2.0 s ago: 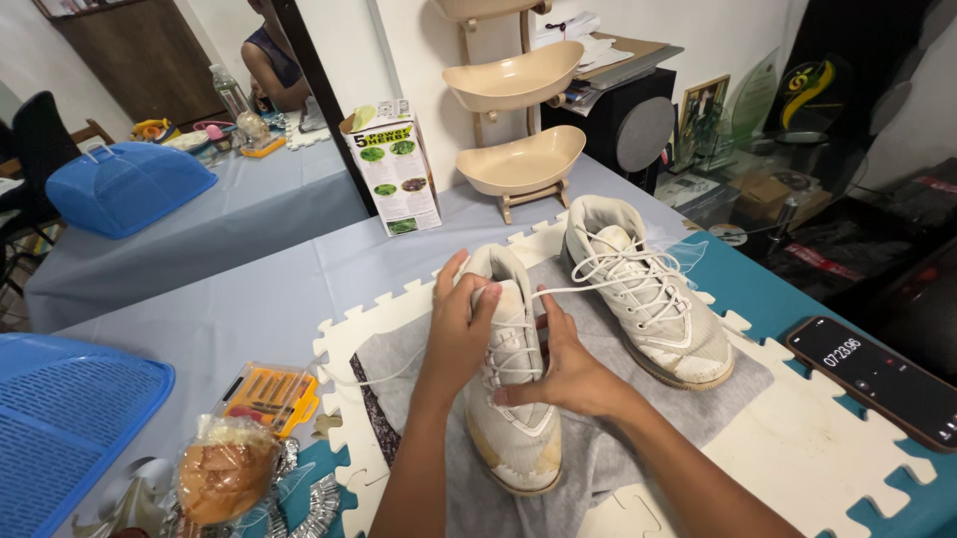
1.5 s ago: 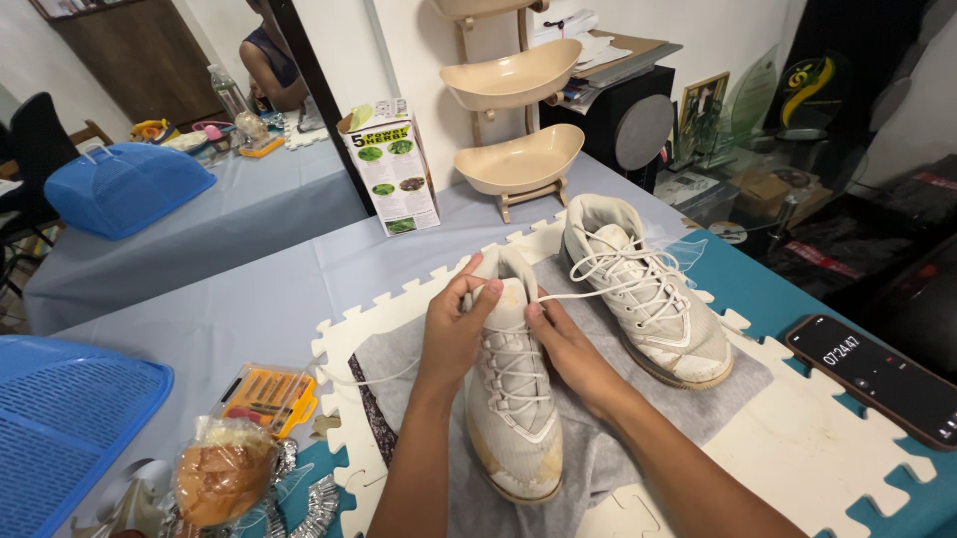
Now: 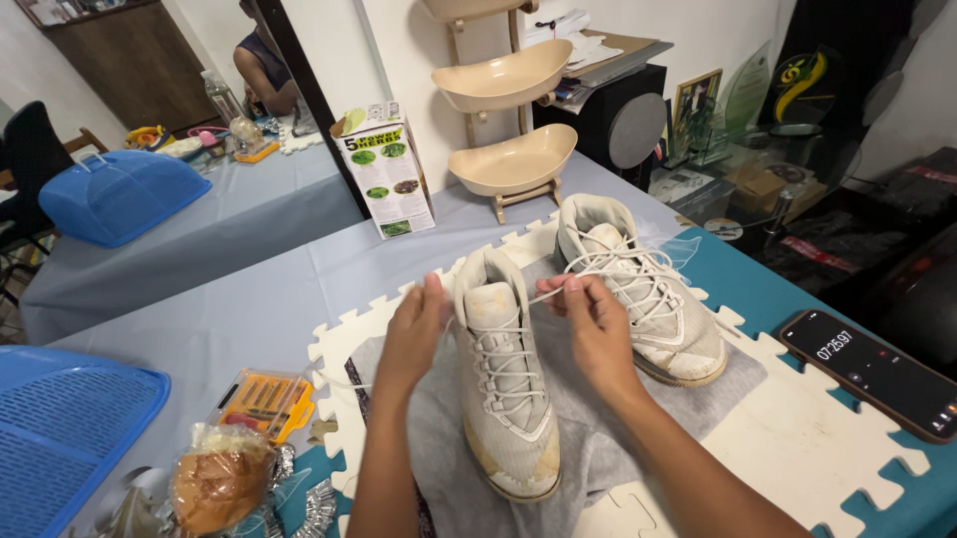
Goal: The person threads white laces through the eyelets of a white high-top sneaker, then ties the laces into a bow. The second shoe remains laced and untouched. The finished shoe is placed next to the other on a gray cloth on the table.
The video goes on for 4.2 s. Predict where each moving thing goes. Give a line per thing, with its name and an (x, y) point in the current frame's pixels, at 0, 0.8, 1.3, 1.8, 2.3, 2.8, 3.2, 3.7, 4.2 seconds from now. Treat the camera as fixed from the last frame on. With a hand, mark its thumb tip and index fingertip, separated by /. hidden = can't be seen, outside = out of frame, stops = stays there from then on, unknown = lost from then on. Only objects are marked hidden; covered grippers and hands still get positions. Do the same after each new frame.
white shoelace: (504, 336) (505, 340) (499, 339) (500, 323) (488, 319) (485, 307) (487, 311) (485, 325) (486, 329)
left hand: (435, 284)/(445, 303) (504, 333)/(517, 328) (505, 337)/(494, 318) (496, 324)/(494, 322) (466, 288)/(450, 298) (454, 287)/(441, 298) (411, 341)/(387, 347) (414, 332)/(391, 300) (455, 340)/(445, 341)
right hand: (572, 281)/(553, 287) (607, 271)/(590, 256) (510, 350)/(500, 340) (518, 312)/(511, 306) (506, 351)/(497, 304) (538, 298)/(528, 291) (621, 255)/(614, 278) (585, 298)/(577, 273) (512, 332)/(521, 295)

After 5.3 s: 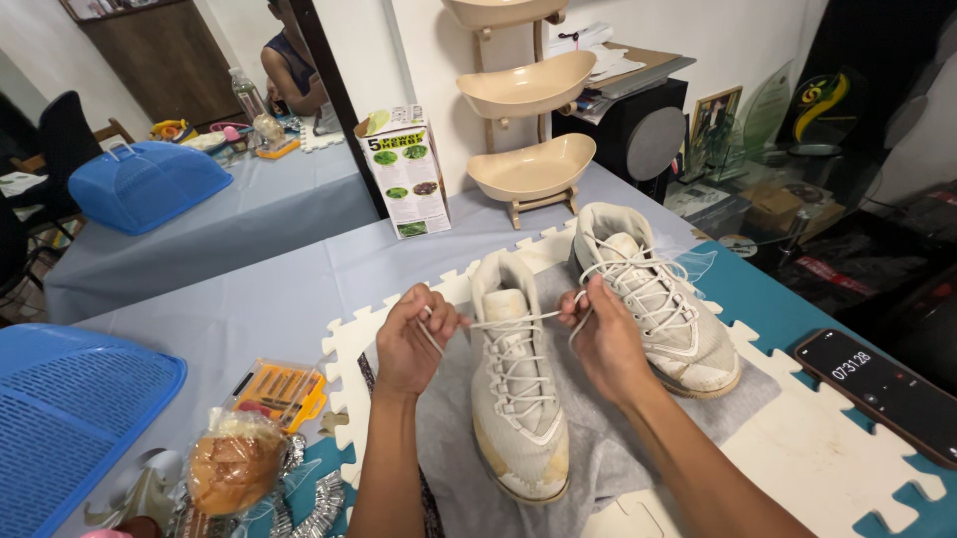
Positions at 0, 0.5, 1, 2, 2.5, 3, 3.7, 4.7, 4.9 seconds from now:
left hand: (420, 295)/(422, 317) (483, 317)/(495, 305) (510, 330)/(505, 315) (517, 317)/(510, 315) (505, 315)/(495, 315) (466, 335)/(458, 346) (459, 316)/(456, 339) (454, 322)/(442, 327) (466, 328)/(455, 315)
right hand: (601, 276)/(586, 302) (555, 297)/(543, 288) (530, 320)/(532, 304) (522, 337)/(518, 318) (522, 327)/(513, 302) (576, 303)/(558, 314) (592, 305)/(587, 315) (599, 306)/(587, 313) (592, 305)/(573, 312)

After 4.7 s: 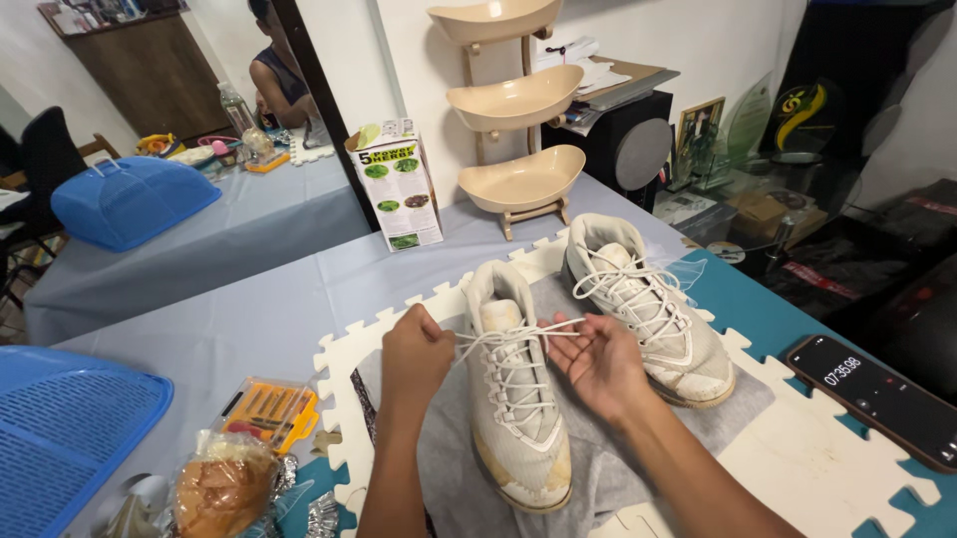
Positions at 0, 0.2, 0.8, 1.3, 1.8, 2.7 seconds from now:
white high-top sneaker: (517, 387) (517, 387) (517, 387) (528, 381) (562, 359) (522, 397)
white high-top sneaker: (648, 311) (648, 311) (648, 311) (648, 311) (648, 311) (578, 344)
white shoelace: (510, 336) (512, 334) (513, 337) (525, 339) (549, 313) (502, 348)
left hand: (446, 333)/(435, 338) (458, 339)/(447, 326) (484, 308)/(466, 284) (500, 306)/(479, 297) (539, 318)/(500, 293) (496, 359)/(475, 342)
right hand: (590, 315)/(578, 322) (583, 314)/(565, 321) (547, 327)/(540, 323) (526, 360)/(542, 309) (569, 332)/(584, 285) (591, 432)/(623, 332)

